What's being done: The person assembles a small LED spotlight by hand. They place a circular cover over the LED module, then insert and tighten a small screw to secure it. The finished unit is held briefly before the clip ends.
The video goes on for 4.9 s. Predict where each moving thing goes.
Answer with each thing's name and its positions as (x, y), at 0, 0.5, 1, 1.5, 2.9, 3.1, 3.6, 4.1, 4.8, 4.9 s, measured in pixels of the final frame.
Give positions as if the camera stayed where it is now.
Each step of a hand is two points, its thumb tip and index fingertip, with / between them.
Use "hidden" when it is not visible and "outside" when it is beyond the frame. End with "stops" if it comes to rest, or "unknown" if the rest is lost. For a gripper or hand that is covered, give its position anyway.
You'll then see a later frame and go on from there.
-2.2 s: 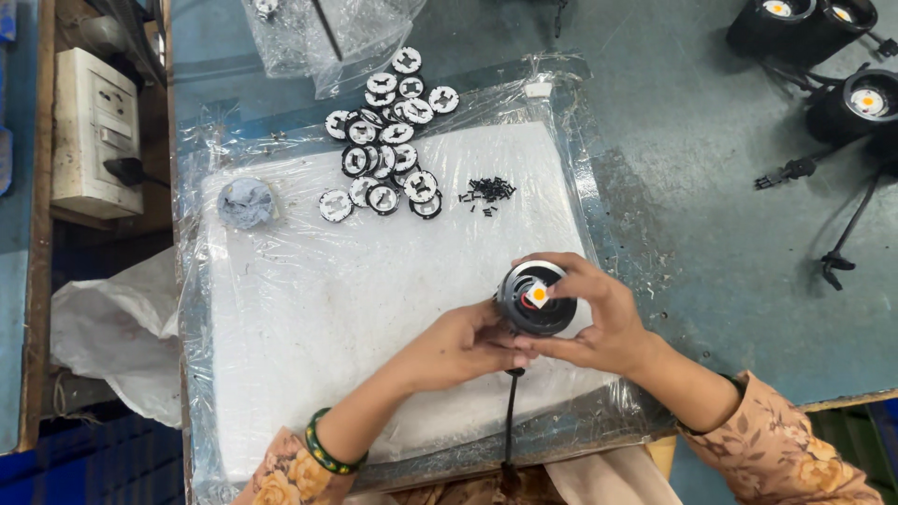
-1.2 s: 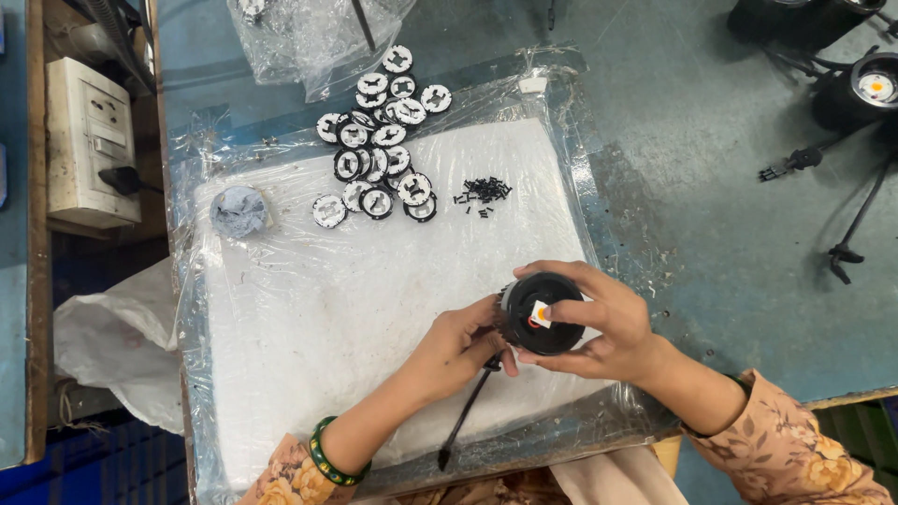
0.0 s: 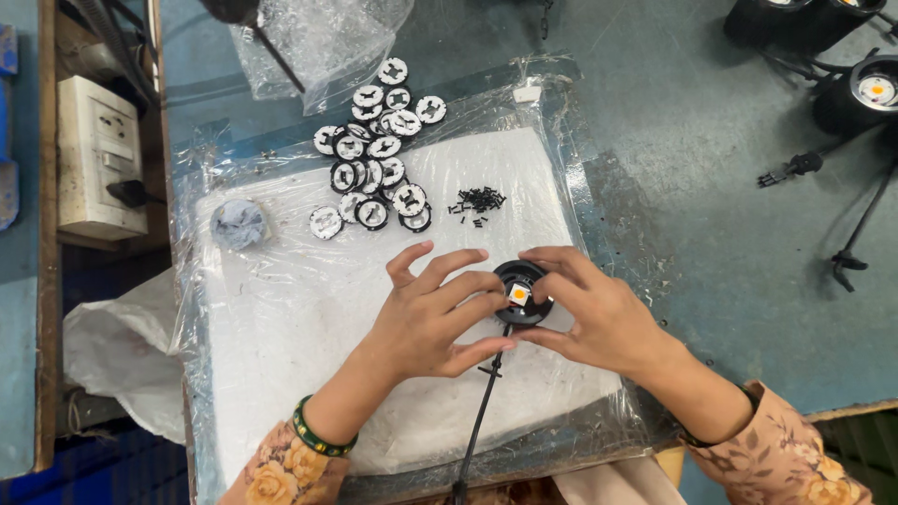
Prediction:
black LED spotlight housing with cable: (521, 293) (526, 307) (532, 306) (531, 296) (527, 293) (525, 297) (524, 317) (528, 310) (521, 309) (520, 311)
round white cover with black rim: (370, 213) (370, 213) (370, 213) (370, 213) (390, 229) (431, 255) (433, 268) (439, 280) (517, 303) (517, 305)
left hand: (513, 342)/(500, 306) (524, 356)/(501, 330) (526, 359)/(509, 317) (531, 343)/(516, 298) (401, 250)/(382, 213) (436, 285)/(425, 242) (447, 296)/(428, 249) (438, 308)/(454, 268) (512, 340)/(518, 303) (511, 342)/(519, 305)
right hand: (524, 336)/(541, 299) (534, 351)/(542, 309) (537, 349)/(550, 303) (537, 335)/(549, 296) (537, 339)/(538, 257) (538, 341)/(540, 259) (550, 341)/(536, 278) (555, 340)/(540, 275) (540, 349)/(526, 269) (538, 352)/(525, 272)

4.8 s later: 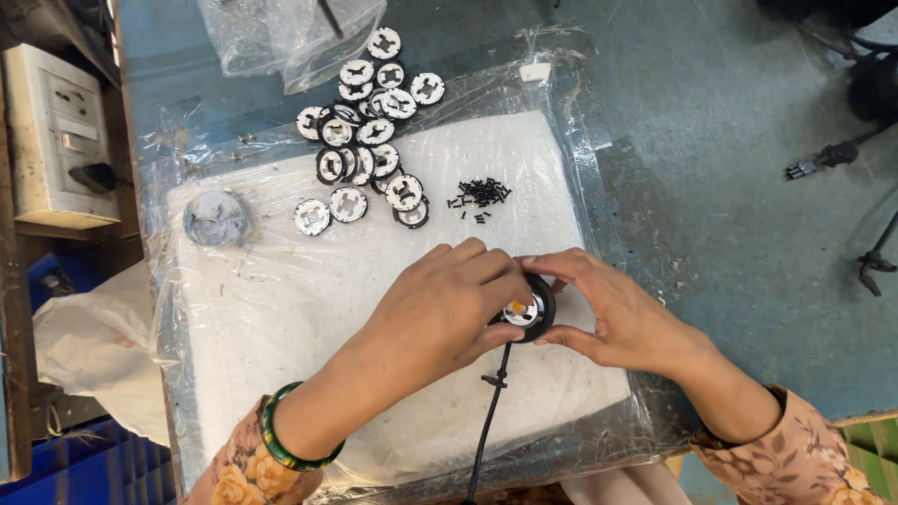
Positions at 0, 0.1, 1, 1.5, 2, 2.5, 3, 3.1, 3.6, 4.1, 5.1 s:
left hand: (514, 342)/(521, 303) (513, 344)/(521, 306) (511, 340)/(506, 327) (510, 342)/(506, 323) (502, 340)/(498, 323) (507, 334)/(497, 313) (497, 339)/(490, 320) (495, 331)/(488, 315) (511, 346)/(498, 316) (505, 340)/(492, 314) (497, 338)/(494, 304)
right hand: (542, 347)/(528, 263) (540, 350)/(527, 267) (540, 359)/(539, 302) (542, 362)/(545, 302) (540, 360)/(543, 302) (540, 362)/(542, 303) (531, 353)/(540, 292) (531, 351)/(540, 290) (535, 355)/(544, 295) (534, 354)/(543, 295) (539, 351)/(535, 322)

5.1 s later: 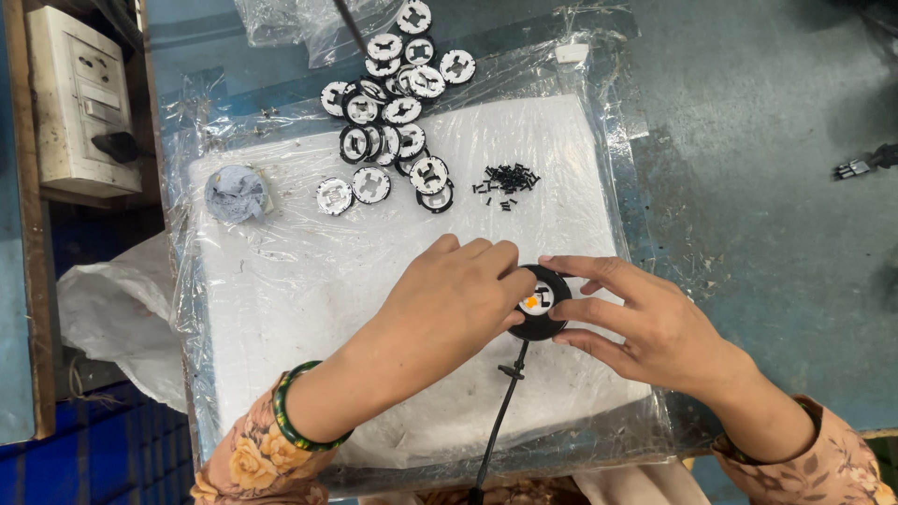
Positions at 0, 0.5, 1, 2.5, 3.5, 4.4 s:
right hand: (559, 344)/(556, 314) (561, 343)/(557, 316) (562, 344)/(558, 314) (557, 345)/(562, 290) stops

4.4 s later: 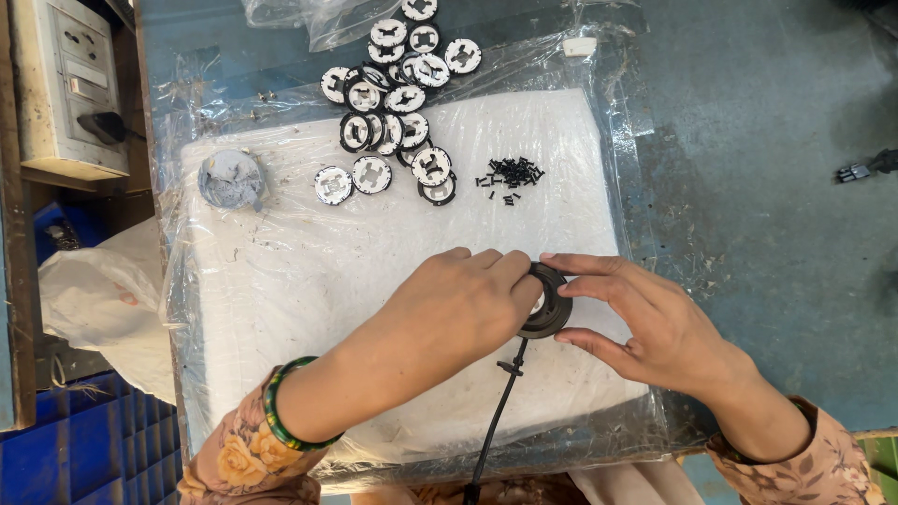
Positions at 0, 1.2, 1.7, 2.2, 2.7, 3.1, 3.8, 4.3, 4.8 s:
left hand: (505, 313)/(514, 297) (506, 312)/(521, 304) (509, 300)/(519, 292) (509, 301)/(524, 288) (516, 315)/(513, 312) (513, 311)/(516, 308) (534, 321)/(534, 283) (526, 321)/(518, 287) (523, 318)/(515, 288)

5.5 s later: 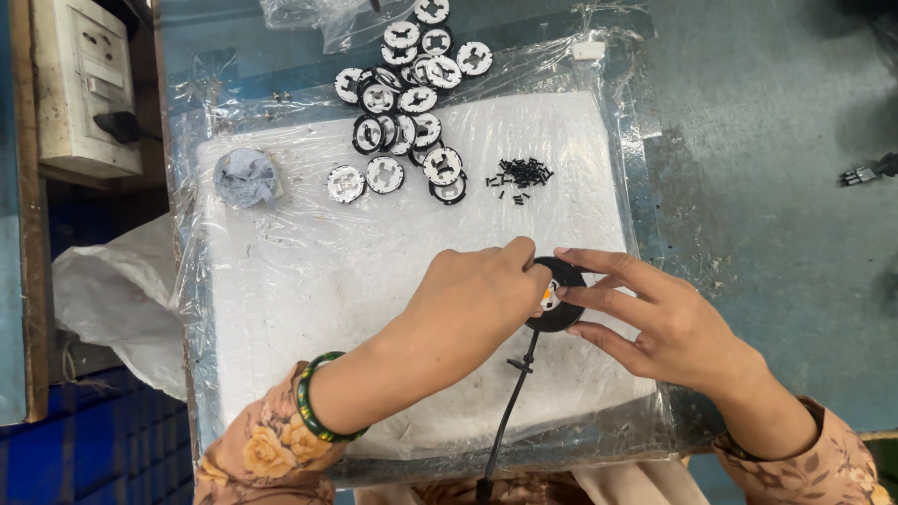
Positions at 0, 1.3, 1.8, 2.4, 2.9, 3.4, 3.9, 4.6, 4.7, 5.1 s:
left hand: (529, 304)/(526, 288) (539, 314)/(538, 282) (530, 316)/(543, 308) (515, 327)/(530, 317) (516, 326)/(531, 322) (513, 319)/(528, 317) (512, 317)/(528, 313) (510, 314)/(525, 307) (509, 317)/(527, 310) (508, 320)/(531, 315)
right hand: (572, 333)/(565, 296) (562, 339)/(558, 293) (557, 338)/(570, 289) (561, 348)/(576, 303) stops

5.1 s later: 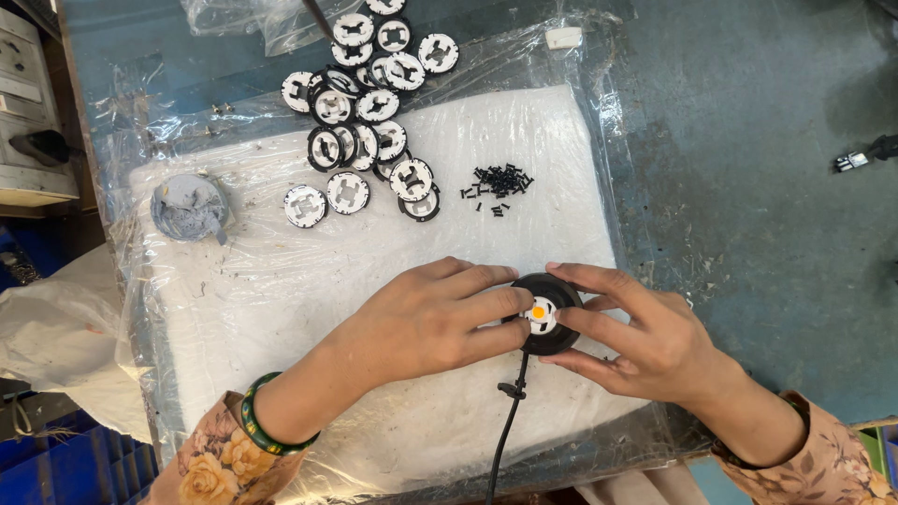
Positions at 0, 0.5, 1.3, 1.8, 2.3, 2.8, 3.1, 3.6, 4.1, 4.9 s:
left hand: (493, 332)/(517, 327) (492, 332)/(518, 325) (496, 333)/(504, 328) (496, 343)/(508, 335) (498, 336)/(508, 326) (493, 342)/(511, 331) (496, 341)/(514, 329) (489, 338)/(498, 327) (492, 338)/(500, 331) (493, 339)/(513, 320)
right hand: (551, 359)/(564, 314) (550, 357)/(563, 308) (545, 352)/(559, 308) (548, 361)/(560, 313) (544, 361)/(557, 309) (546, 362)/(564, 310) (546, 361)/(564, 306) (544, 363)/(558, 309) (542, 362)/(547, 309) (527, 355)/(541, 301)

